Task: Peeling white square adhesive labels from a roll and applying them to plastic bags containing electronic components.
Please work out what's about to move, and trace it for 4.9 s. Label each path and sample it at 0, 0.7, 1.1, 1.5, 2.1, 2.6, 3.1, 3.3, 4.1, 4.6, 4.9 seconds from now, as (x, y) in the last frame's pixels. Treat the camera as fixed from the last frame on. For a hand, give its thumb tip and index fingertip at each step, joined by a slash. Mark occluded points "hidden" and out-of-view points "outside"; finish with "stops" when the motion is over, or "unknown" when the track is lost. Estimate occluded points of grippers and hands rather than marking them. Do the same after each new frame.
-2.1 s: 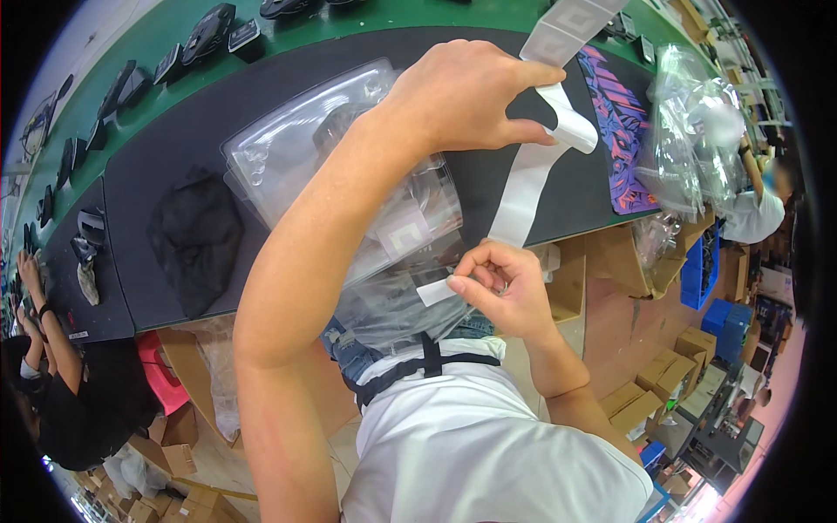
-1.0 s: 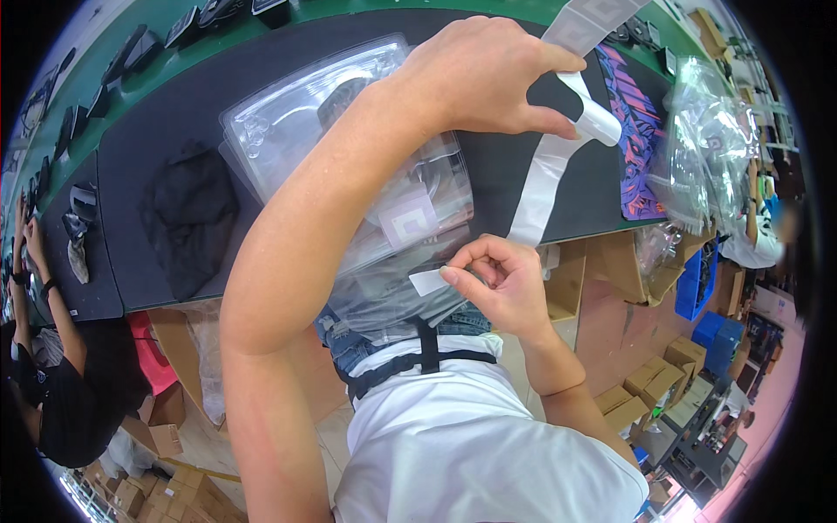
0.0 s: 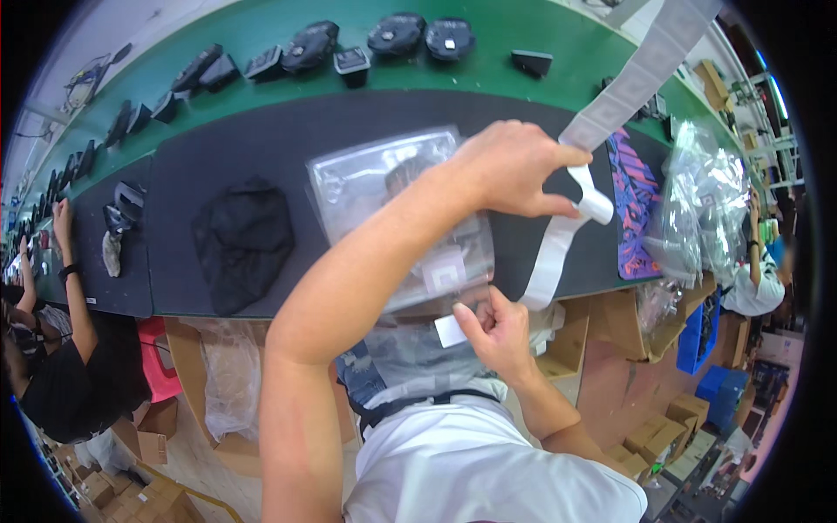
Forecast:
long white label strip: (581, 175) (585, 168) (584, 161) (569, 148) (558, 146) (566, 149) (567, 150) (569, 149) (575, 153) (571, 151) (576, 161)
stack of clear plastic packages: (412, 255) (429, 259) (433, 255) (423, 261) (415, 265) (428, 269) (427, 268) (425, 270) (436, 267) (428, 277) (432, 278)
white square label: (451, 329) (470, 322) (477, 315) (472, 315) (465, 317) (471, 316) (471, 319) (471, 321) (478, 318) (474, 329) (476, 322)
left hand: (565, 209)/(588, 158) (572, 208)/(583, 152) (572, 207)/(579, 151) (560, 196)/(565, 137) (550, 190)/(556, 131) (558, 194)/(563, 136) (559, 193)/(563, 138) (562, 191)/(566, 136) (566, 200)/(569, 143) (563, 199)/(567, 141) (567, 207)/(572, 148)
right hand: (460, 308)/(468, 293) (472, 386)/(508, 318) (475, 383)/(515, 309) (483, 398)/(518, 339) (487, 415)/(493, 356) (485, 390)/(497, 328) (487, 384)/(500, 331) (493, 397)/(498, 340) (504, 358)/(503, 349) (460, 328)/(475, 291) (462, 325)/(501, 246)

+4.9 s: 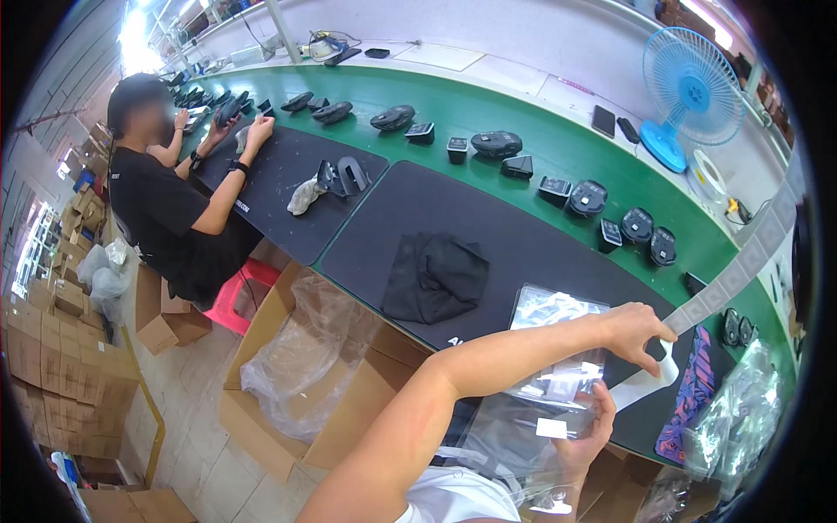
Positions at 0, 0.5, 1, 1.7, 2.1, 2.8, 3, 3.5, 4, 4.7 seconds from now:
long white label strip: (667, 346) (675, 347) (724, 360) (669, 325) (653, 343) (645, 371) (643, 375) (671, 347) stops
stack of clear plastic packages: (547, 382) (551, 382) (530, 370) (534, 359) stops
white square label: (552, 428) (563, 397) hidden hidden hidden hidden hidden hidden hidden hidden
white square label: hidden hidden hidden (681, 317) (659, 335) (653, 364) (651, 367) (546, 428) (515, 430) (516, 425)
left hand: (648, 375)/(669, 337) (657, 373)/(678, 332) (671, 447)/(727, 328) (657, 336)/(678, 322) (650, 344)/(670, 329) (647, 372)/(650, 360) (642, 375)/(651, 361) (652, 374)/(669, 331) (660, 377)/(668, 341) unknown
right hand: (543, 425)/(596, 384) (558, 406)/(612, 364) (565, 381)/(575, 383) (549, 396)/(586, 369) (637, 391)/(659, 378) (665, 372)/(671, 378) (662, 376)/(667, 382) (563, 433)/(573, 435) (527, 435)/(539, 435) (528, 428)/(538, 429)

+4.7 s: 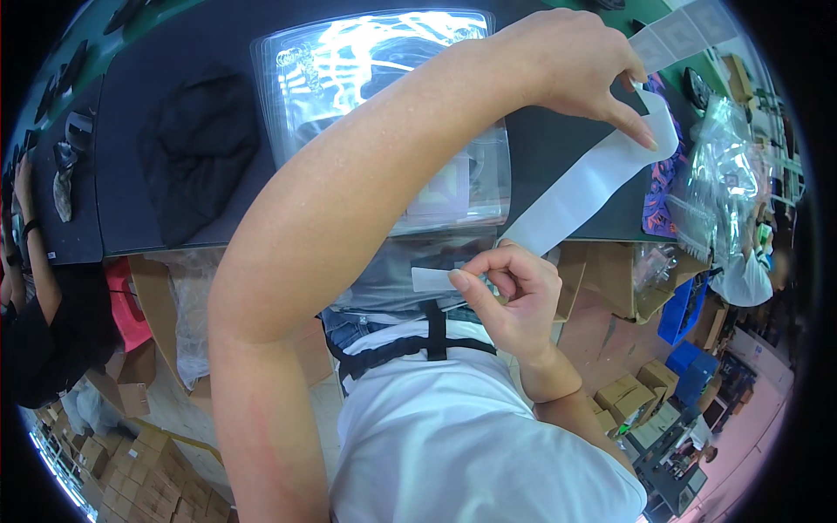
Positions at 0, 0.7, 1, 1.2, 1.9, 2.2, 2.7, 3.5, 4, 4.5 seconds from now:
long white label strip: (650, 101) (651, 97) (653, 85) (650, 83) (650, 79) (657, 81) (642, 79) (711, 45) hidden (632, 25)
stack of clear plastic packages: (405, 177) (405, 177) (399, 177) (401, 178) (406, 181) (409, 174) (406, 176) (397, 168) (396, 255) (394, 159)
white square label: (433, 278) (434, 275) (436, 276) (437, 273) (440, 276) (440, 278) (446, 287) (446, 204) (441, 195) (435, 185)
right hand: (453, 275)/(469, 270) (438, 268)/(478, 212) (441, 260)/(447, 220) (445, 280)/(455, 225) (468, 332)/(503, 273) (462, 355)/(499, 281) (432, 344)/(500, 252) (433, 230)/(474, 136) (420, 175)/(441, 156) (448, 190)/(471, 138)

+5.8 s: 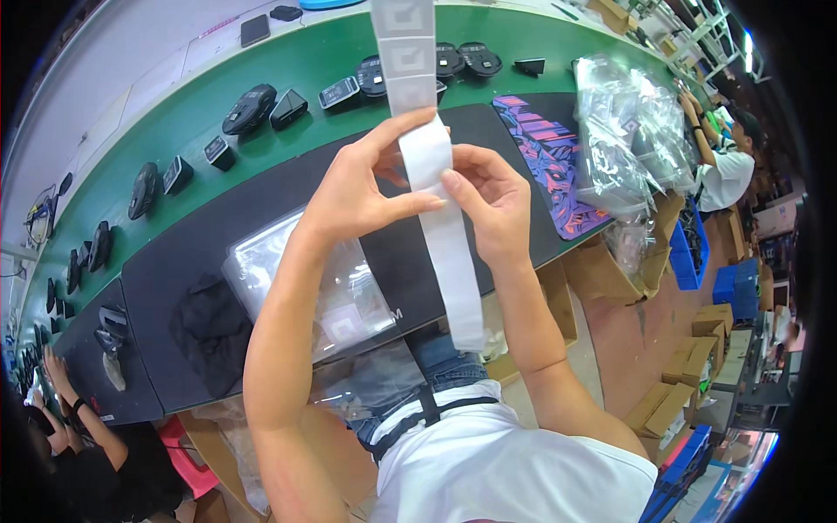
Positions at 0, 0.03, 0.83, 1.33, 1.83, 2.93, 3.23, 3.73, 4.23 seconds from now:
long white label strip: (425, 144) (430, 149) (437, 182) (458, 151) (456, 157) (458, 152) (456, 148) (459, 137) (441, 147)
stack of clear plastic packages: (333, 307) (333, 307) (333, 307) (333, 307) (333, 307) (333, 307) (333, 316) (334, 317) (317, 322)
white square label: hidden hidden (438, 168) (397, 377) (393, 373) (388, 365) (390, 370) (396, 368) (387, 373)
left hand: (437, 202)/(426, 106) (439, 204)/(431, 110) (432, 180)/(431, 163) (444, 132)/(444, 124) (441, 136)/(440, 124) (445, 131)/(437, 131) (437, 131)/(437, 128) (441, 121)/(437, 108) (427, 127)/(424, 111)
right hand: (446, 177)/(446, 147) (449, 176)/(450, 148) (460, 171)/(476, 165) (412, 372)/(423, 365) (404, 367)/(413, 361) (377, 367)/(393, 313) (390, 363)/(388, 335) (412, 396)/(397, 395) (456, 454)/(404, 442)

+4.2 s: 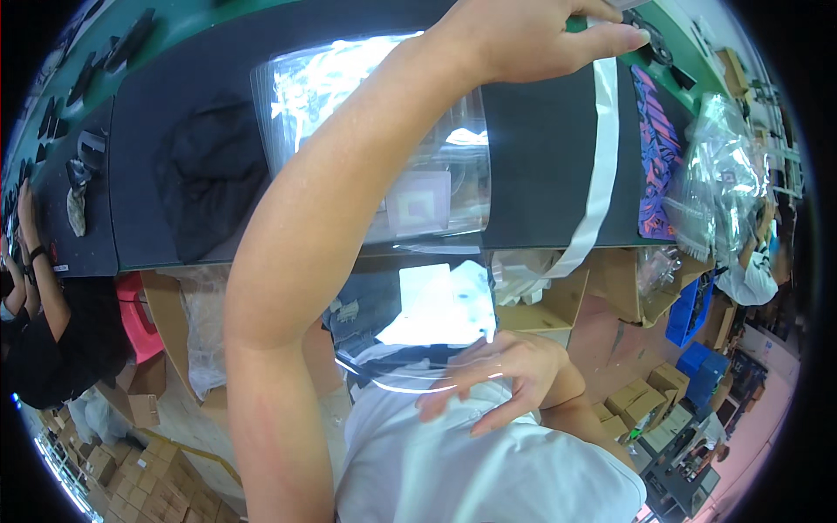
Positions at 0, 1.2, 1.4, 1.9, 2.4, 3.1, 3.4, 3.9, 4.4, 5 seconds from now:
long white label strip: (604, 68) (648, 97) (677, 270) (158, 44) (158, 44) (158, 44) (158, 44) (158, 44) (158, 44) (308, 50)
stack of clear plastic packages: (392, 190) (391, 175) (372, 121) (369, 118) (315, 121) (369, 184) (384, 212) (383, 219) (384, 213) (402, 305)
white square label: (426, 292) hidden hidden hidden hidden (375, 150) (411, 237) (424, 233) (423, 237) (375, 285)
left hand: (644, 41)/(621, 24) (685, 110)/(664, 72) (679, 324)/(685, 239) (263, 359)/(99, 161) (226, 214)/(238, 195) (318, 250)/(301, 230) (355, 285)/(312, 240) (357, 241)/(350, 233) (372, 269)/(376, 249) (354, 311)/(433, 272)
right hand: (468, 419)/(424, 392) (430, 236)/(466, 150) (435, 224)/(451, 157) (421, 199)/(434, 170) (453, 176)/(448, 86) (465, 229)/(458, 175) (438, 258)/(431, 149) (497, 220)/(472, 199) (413, 171)/(400, 135) (318, 257)/(263, 237)

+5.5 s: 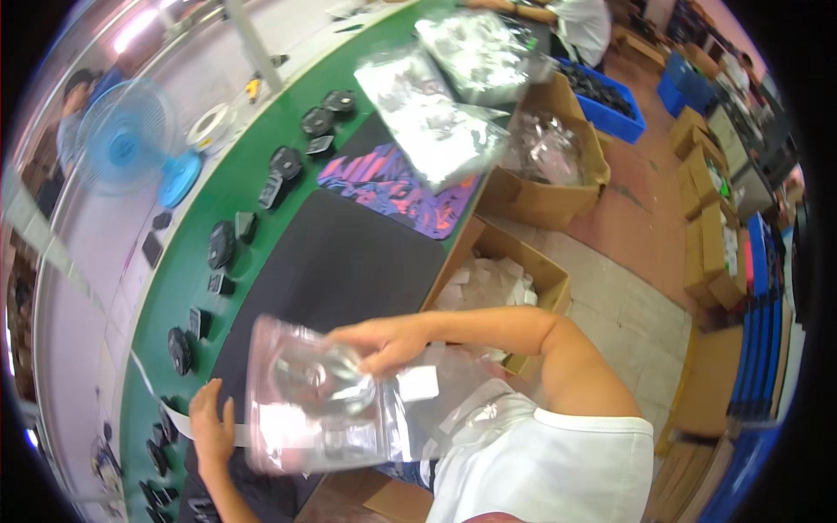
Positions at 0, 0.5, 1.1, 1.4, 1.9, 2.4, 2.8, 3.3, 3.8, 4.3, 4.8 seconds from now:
long white label strip: (170, 412) (263, 367) stops
stack of clear plastic packages: (366, 399) (551, 261) (579, 113) (566, 109) (549, 147) (531, 144) stops
white square label: (417, 383) (562, 290) hidden hidden hidden hidden hidden hidden hidden hidden hidden
large clear plastic liner bag: outside outside outside outside outside outside outside outside (379, 521) (386, 508) outside
left hand: (230, 404)/(217, 381) (346, 304)/(333, 269) (387, 257)/(375, 221) (386, 264)/(371, 229) (392, 265)/(376, 232) (401, 250)/(388, 217) (414, 230)/(400, 207) (425, 438)/(417, 424) (436, 505)/(435, 508) (463, 514)/(468, 512) outside
right hand: (365, 373)/(320, 350) (560, 264)/(556, 252) (593, 108)/(604, 94) (561, 105)/(563, 89) (518, 171)/(531, 155) (432, 323)/(429, 307) (421, 416)/(408, 412) (410, 409)/(385, 395) (387, 455)/(367, 451) (405, 428)/(393, 423) (412, 453)/(385, 450)

